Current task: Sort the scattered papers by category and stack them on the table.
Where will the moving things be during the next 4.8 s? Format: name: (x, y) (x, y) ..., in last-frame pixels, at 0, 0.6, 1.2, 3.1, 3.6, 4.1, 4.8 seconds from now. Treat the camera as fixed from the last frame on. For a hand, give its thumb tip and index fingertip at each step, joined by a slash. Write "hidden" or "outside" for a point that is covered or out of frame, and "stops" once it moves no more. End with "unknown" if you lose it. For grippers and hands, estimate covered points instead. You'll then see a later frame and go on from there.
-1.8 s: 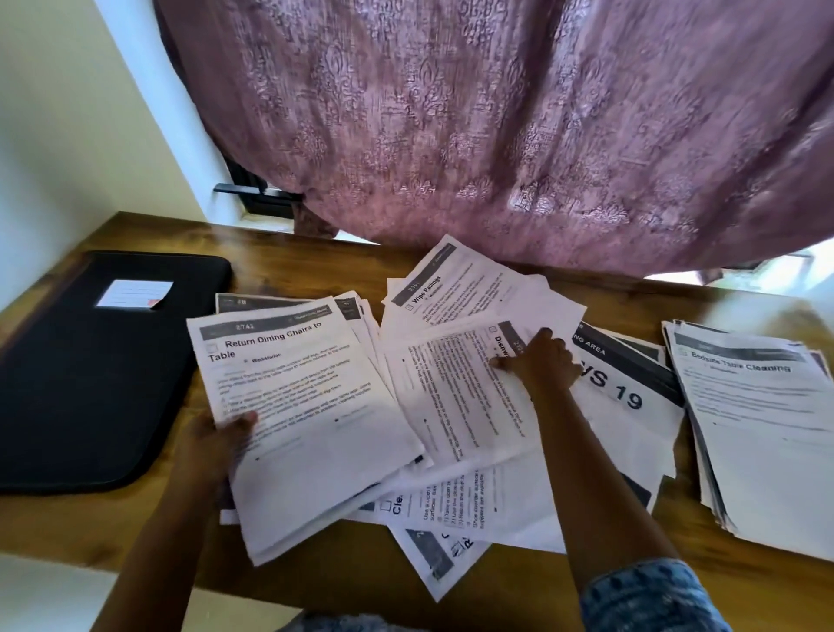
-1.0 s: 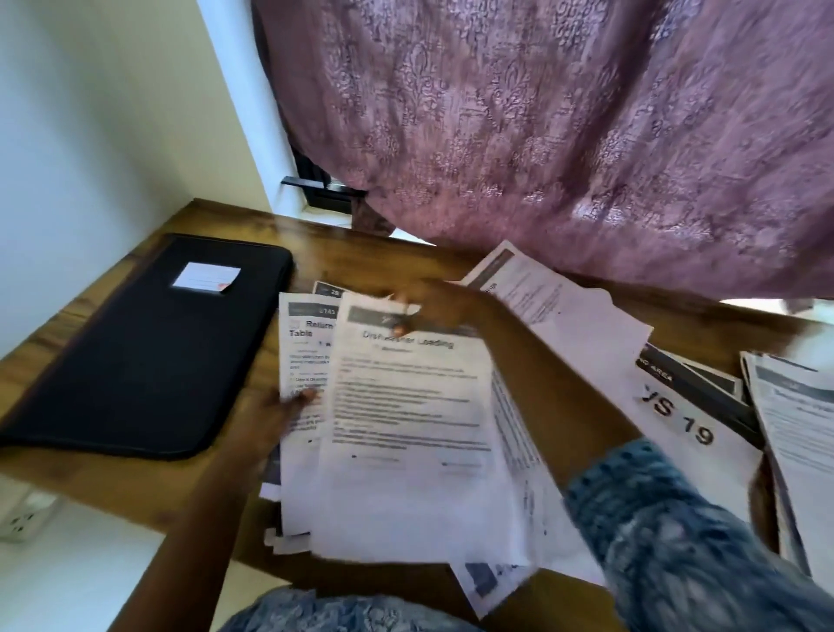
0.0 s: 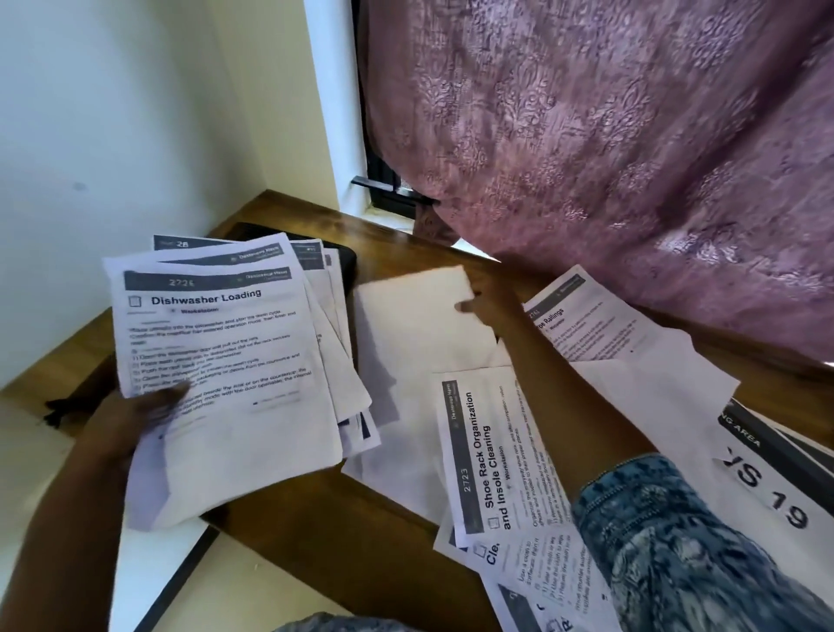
bundle of printed papers: (254, 371) (390, 435) (297, 404) hidden hidden (445, 508) (434, 506)
Close Mirror Cabinet sheet: (414, 365) (382, 411) (288, 405) hidden hidden hidden hidden
Shoe Rack Organization sheet: (534, 443) (534, 443) (564, 473) hidden hidden hidden hidden
WS 19 Dining Area sheet: (762, 521) (762, 521) (762, 521) outside (646, 473) (468, 461) (553, 461)
WS 12 Kitchen sheet: hidden hidden hidden (770, 361) (562, 377) (391, 391) (416, 461)
left hand: (184, 394)/(194, 375) (325, 401)/(333, 413) (235, 415)/(228, 399) unknown
right hand: (450, 307)/(466, 294) (449, 437)/(437, 425) (505, 418)/(512, 351) outside unknown

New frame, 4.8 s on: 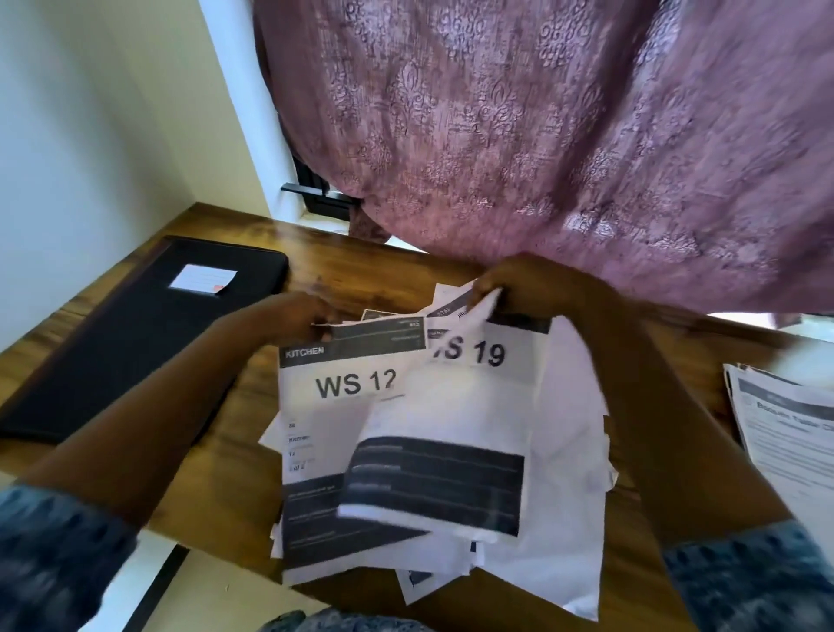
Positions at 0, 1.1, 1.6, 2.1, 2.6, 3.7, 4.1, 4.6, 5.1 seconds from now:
bundle of printed papers: (371, 482) (349, 457) (341, 466) (307, 483) (269, 441) outside outside hidden hidden
WS 19 Dining Area sheet: (456, 417) (349, 438) (342, 454) (303, 477) (247, 445) outside outside hidden hidden
WS 12 Kitchen sheet: (352, 443) (283, 377) (254, 391) (230, 388) (138, 395) hidden hidden hidden hidden
Wipe Railings sheet: (522, 349) (522, 349) (522, 349) (522, 349) (522, 349) (507, 348) (519, 356) outside outside
Mirror Cleaning sheet: hidden (545, 501) (545, 501) (545, 501) (545, 501) (545, 501) (542, 476) outside outside
left hand: (326, 338)/(334, 330) (313, 419)/(307, 415) (299, 446)/(300, 430) (260, 461)/(260, 450) (213, 448)/(219, 435) (491, 370)/(441, 356) (478, 363)/(440, 344) (728, 398)/(734, 377) (790, 456)/(725, 420)
right hand: (480, 309)/(469, 307) (397, 410)/(407, 380) (434, 387)/(464, 368) (348, 469)/(350, 421) (387, 368)/(374, 382) (622, 383)/(633, 363) (566, 355)/(571, 335) outside outside

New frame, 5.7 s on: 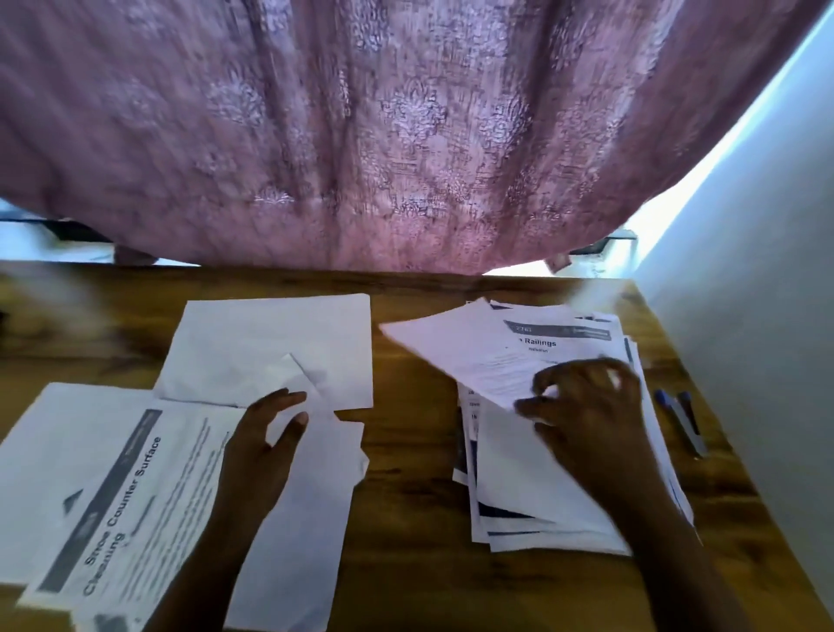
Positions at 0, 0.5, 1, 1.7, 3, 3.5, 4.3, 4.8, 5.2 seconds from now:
Mirror Cleaning sheet: (476, 352) (557, 415) (476, 387) stops
Shoe Counter Surface Cleaning sheet: (195, 515) (195, 515) (227, 512) (241, 514) (250, 365) (45, 450) (31, 477) (55, 494) hidden
white task sheet with dark header: (59, 450) (59, 450) (59, 450) (35, 490) (107, 398) (156, 410) hidden hidden hidden
Bathroom Counter Cleaning sheet: (271, 349) (271, 349) (271, 349) (271, 349) (271, 349) (290, 330) (125, 360) (115, 364) (120, 433)
left hand: (308, 410)/(303, 394) (295, 402)/(291, 385) (170, 485)/(89, 461) (125, 541)/(86, 520) (86, 526)/(103, 497) (86, 429)/(61, 400) (19, 401)/(73, 401) (69, 402)/(50, 398) (88, 425)/(34, 410)
right hand: (544, 422)/(526, 410) (635, 337)/(590, 330) (316, 411)/(307, 384) (233, 446)/(218, 432) (322, 289)/(325, 254) (232, 327)/(262, 288) (113, 458)/(108, 398) (138, 401)/(176, 354) (183, 394)/(223, 354)

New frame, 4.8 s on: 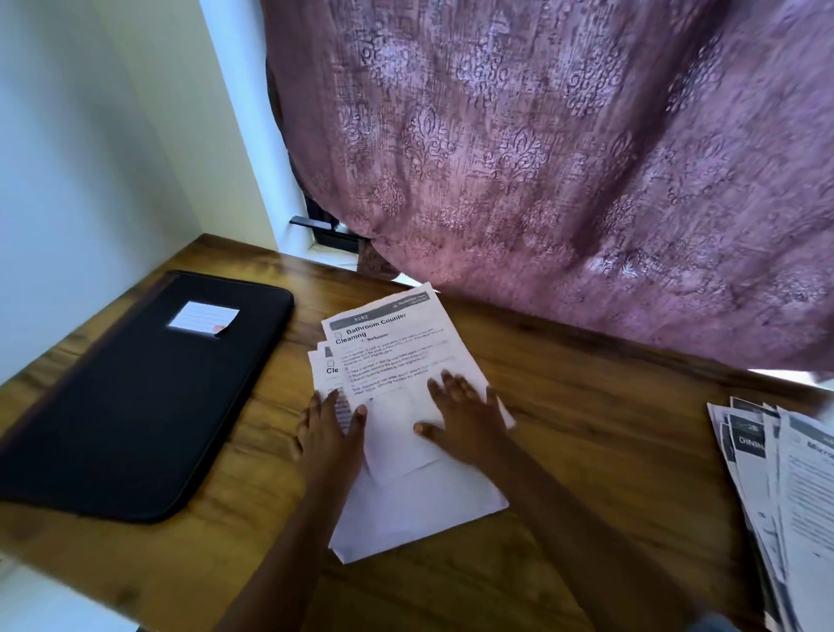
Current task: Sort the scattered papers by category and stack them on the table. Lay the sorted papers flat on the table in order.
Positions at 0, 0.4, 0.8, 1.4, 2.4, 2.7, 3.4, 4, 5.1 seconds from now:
Bathroom Counter Cleaning sheet: (410, 381) (407, 444) (490, 490) outside (500, 517) (500, 517) (652, 319) (609, 421) (596, 382)
thick stack of printed papers: (788, 521) (788, 521) (788, 521) outside (521, 542) (511, 539) (754, 297) (666, 419) (638, 376)
left hand: (365, 403)/(336, 389) (374, 427)/(332, 399) (471, 464)/(471, 451) (808, 517)/(724, 446) (480, 468)/(470, 446) (464, 483)/(466, 462) (619, 319)/(616, 249) (612, 421)/(611, 362) (575, 350)/(562, 328)
right hand: (413, 417)/(434, 377) (448, 421)/(479, 390) (549, 473)/(549, 445) outside (569, 508)/(604, 478) (569, 465)/(591, 451) (771, 345)/(819, 312) (724, 429)/(745, 377) (685, 378)/(718, 354)

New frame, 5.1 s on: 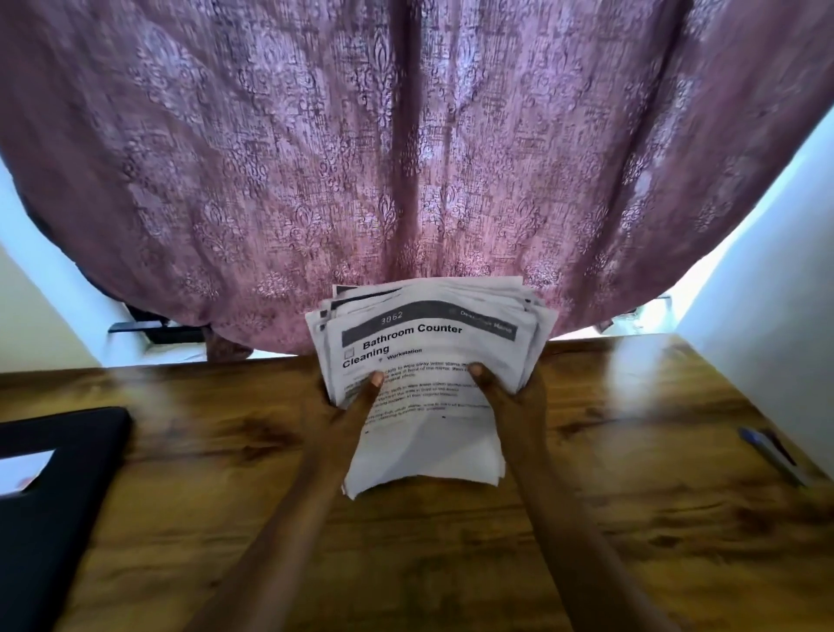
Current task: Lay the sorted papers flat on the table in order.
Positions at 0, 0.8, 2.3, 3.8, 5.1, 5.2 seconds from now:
Bathroom Counter Cleaning sheet: (427, 391) (420, 410) (483, 574) (521, 572) (309, 495) (308, 494)
thick stack of printed papers: (427, 378) (427, 391) (483, 582) (515, 594) stops
left hand: (383, 373)/(373, 358) (394, 428)/(385, 401) (386, 433)/(383, 421) (453, 484)/(420, 438) (284, 488)/(266, 455) (285, 485)/(267, 455)
right hand: (470, 366)/(492, 340) (469, 401)/(474, 383) (525, 408)/(493, 433) (540, 441)/(544, 451) (318, 475)/(333, 430) (318, 473)/(334, 428)

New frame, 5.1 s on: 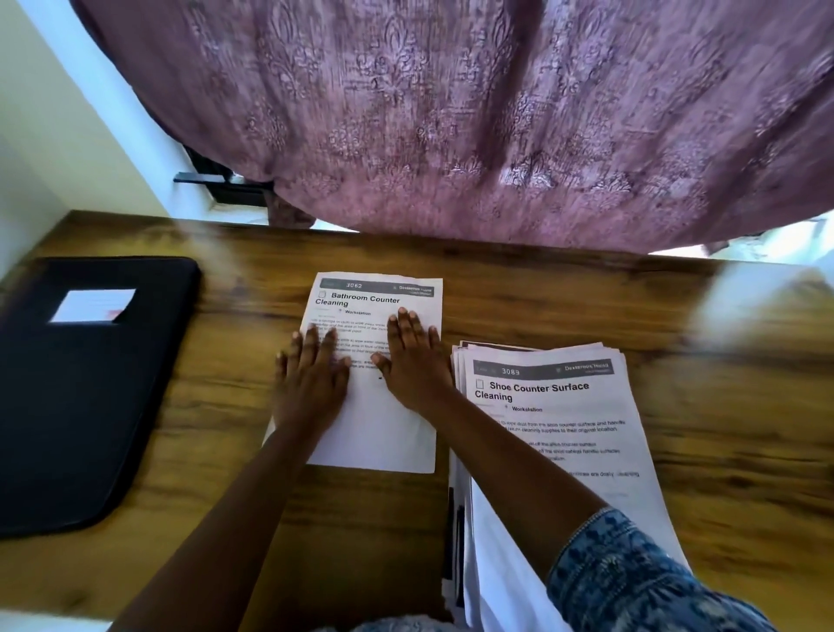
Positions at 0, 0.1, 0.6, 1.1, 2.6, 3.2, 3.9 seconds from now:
Shoe Counter Surface Cleaning sheet: (567, 482) (567, 482) (563, 495) (574, 484) (251, 376) (200, 369) (198, 369)
black zip folder with white label: (78, 388) (78, 388) (78, 388) (78, 388) outside outside outside
left hand: (344, 360)/(327, 327) (345, 358)/(328, 327) (443, 385)/(426, 349) (504, 387)/(474, 345) (125, 371)/(88, 342) (190, 388)/(195, 343) (204, 385)/(193, 344)
right hand: (376, 354)/(395, 314) (377, 352)/(395, 312) (605, 376)/(637, 354) (631, 400)/(639, 411) (293, 340)/(307, 321) (218, 369)/(244, 328) (294, 358)/(322, 321)

